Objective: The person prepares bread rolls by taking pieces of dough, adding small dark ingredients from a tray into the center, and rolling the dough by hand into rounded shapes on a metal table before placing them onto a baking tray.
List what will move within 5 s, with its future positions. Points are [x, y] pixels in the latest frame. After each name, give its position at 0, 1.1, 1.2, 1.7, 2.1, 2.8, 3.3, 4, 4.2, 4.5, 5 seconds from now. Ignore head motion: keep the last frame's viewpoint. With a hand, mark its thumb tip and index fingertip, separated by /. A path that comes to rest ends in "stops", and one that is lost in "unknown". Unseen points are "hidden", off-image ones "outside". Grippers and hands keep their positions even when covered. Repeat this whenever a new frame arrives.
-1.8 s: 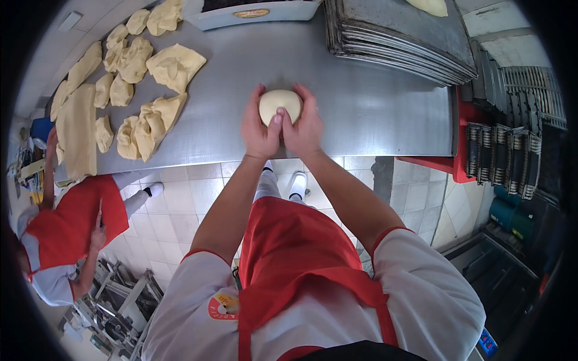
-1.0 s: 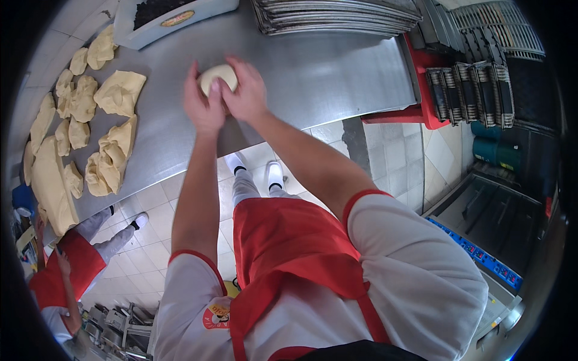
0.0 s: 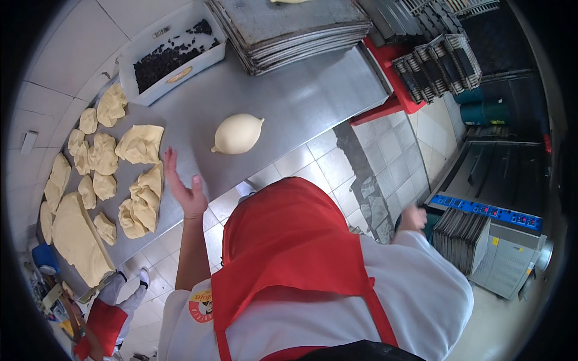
smooth oval dough roll: [238, 134] [238, 134] [233, 138] [304, 92] [329, 82] [335, 87] stops
pale piece of dough: [141, 144] [141, 144] [141, 144] [141, 144] [141, 144] [137, 140] [183, 160] [237, 166] [225, 165] [208, 144] [213, 144]
left hand: [200, 170]/[178, 149] [280, 261]/[273, 261] [272, 273]/[266, 277] [240, 234]/[230, 229] [271, 217]/[272, 202] [161, 138]/[146, 130] [136, 133]/[157, 121] [218, 160]/[224, 151] [194, 131]/[201, 136] [215, 169]/[209, 156] [215, 146]/[202, 128]
right hand: [404, 198]/[407, 202] [273, 134]/[256, 120] [251, 147]/[222, 137] [315, 77]/[298, 77] [320, 97]/[332, 68] [253, 156]/[244, 141] [176, 143]/[174, 115] [225, 128]/[222, 134] [205, 146]/[214, 137] [237, 156]/[229, 145] [213, 139]/[209, 129]

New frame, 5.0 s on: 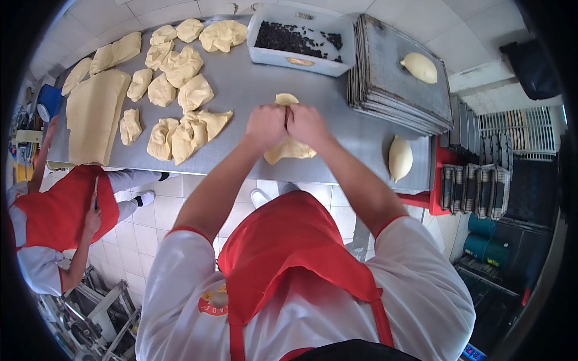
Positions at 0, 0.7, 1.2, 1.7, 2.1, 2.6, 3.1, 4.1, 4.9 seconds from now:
pale piece of dough: [288, 135] [285, 123] [285, 118] [286, 120] [285, 125] [286, 126] [290, 124] [286, 127] [283, 127]
left hand: [287, 138]/[284, 116] [281, 126]/[279, 111] [280, 143]/[279, 125] [280, 156]/[278, 137] [279, 149]/[278, 131] [274, 119]/[273, 104] [300, 111]/[286, 84] [265, 149]/[256, 134] [270, 113]/[267, 109]
right hand: [287, 131]/[288, 121] [289, 134]/[288, 110] [291, 143]/[290, 125] [293, 154]/[291, 135] [298, 147]/[295, 129] [295, 115]/[299, 99] [285, 53]/[283, 47] [286, 121]/[287, 115] [283, 99]/[291, 100]

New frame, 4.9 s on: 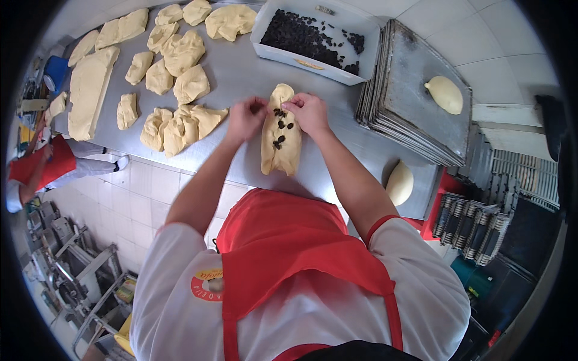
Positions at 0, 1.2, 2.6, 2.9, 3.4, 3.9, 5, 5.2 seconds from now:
pale piece of dough: [282, 131] [284, 142] [287, 135] [285, 147] [289, 139] [293, 132] [286, 139] [279, 138]
left hand: [270, 114]/[268, 109] [276, 140]/[280, 110] [275, 145]/[277, 119] [275, 154]/[276, 129] [277, 155]/[273, 131] [288, 119]/[279, 104] [273, 150]/[269, 127] [270, 149]/[269, 119]
right hand: [287, 101]/[295, 102] [285, 145]/[290, 114] [286, 152]/[299, 120] [287, 161]/[298, 126] [289, 157]/[306, 127] [309, 118]/[319, 111] [281, 162]/[302, 138] [277, 160]/[303, 134]

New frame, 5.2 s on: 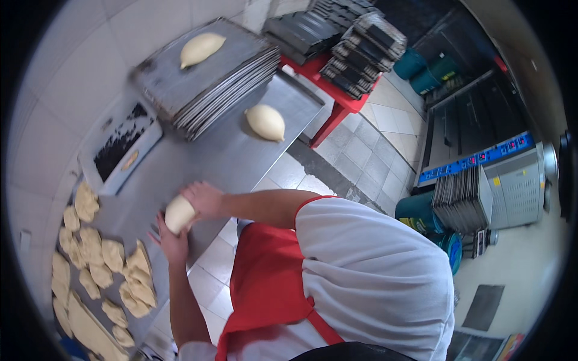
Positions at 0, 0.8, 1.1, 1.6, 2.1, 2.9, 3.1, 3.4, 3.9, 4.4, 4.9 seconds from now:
pale piece of dough: [180, 214] [183, 212] [186, 215] [190, 218] [185, 215] [175, 202] [167, 194] [184, 204] [179, 199] [179, 199] [180, 207]
left hand: [187, 226]/[163, 214] [196, 222]/[170, 213] [199, 222]/[168, 215] [195, 221]/[178, 216] [190, 214]/[168, 212] [182, 206]/[163, 203] [163, 193]/[143, 192] [188, 206]/[164, 205] [182, 200]/[159, 200] [178, 199]/[161, 195] [193, 213]/[171, 201]
right hand: [194, 225]/[182, 194] [200, 222]/[190, 187] [206, 222]/[192, 189] [193, 187]/[182, 190] [193, 208]/[183, 195] [182, 208]/[175, 183] [168, 193]/[167, 168] [186, 208]/[184, 178] [182, 199]/[180, 172] [179, 197]/[177, 172] [197, 212]/[175, 200]

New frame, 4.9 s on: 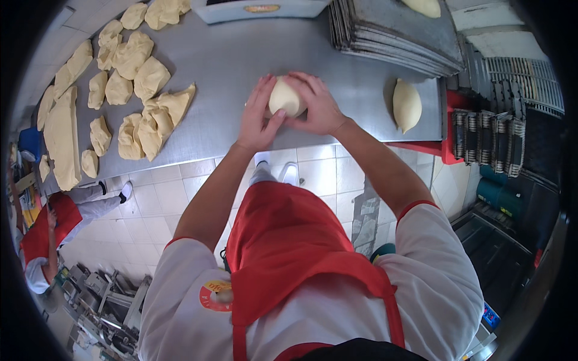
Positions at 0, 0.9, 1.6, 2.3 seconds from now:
pale piece of dough: [285, 97] [385, 97] [446, 196] hidden
left hand: [283, 111]/[271, 80] [267, 143]/[264, 113] [420, 254]/[422, 254] [440, 248]/[439, 245]
right hand: [285, 112]/[278, 83] [374, 102]/[401, 88] [420, 255]/[419, 258] [401, 276]/[400, 277]

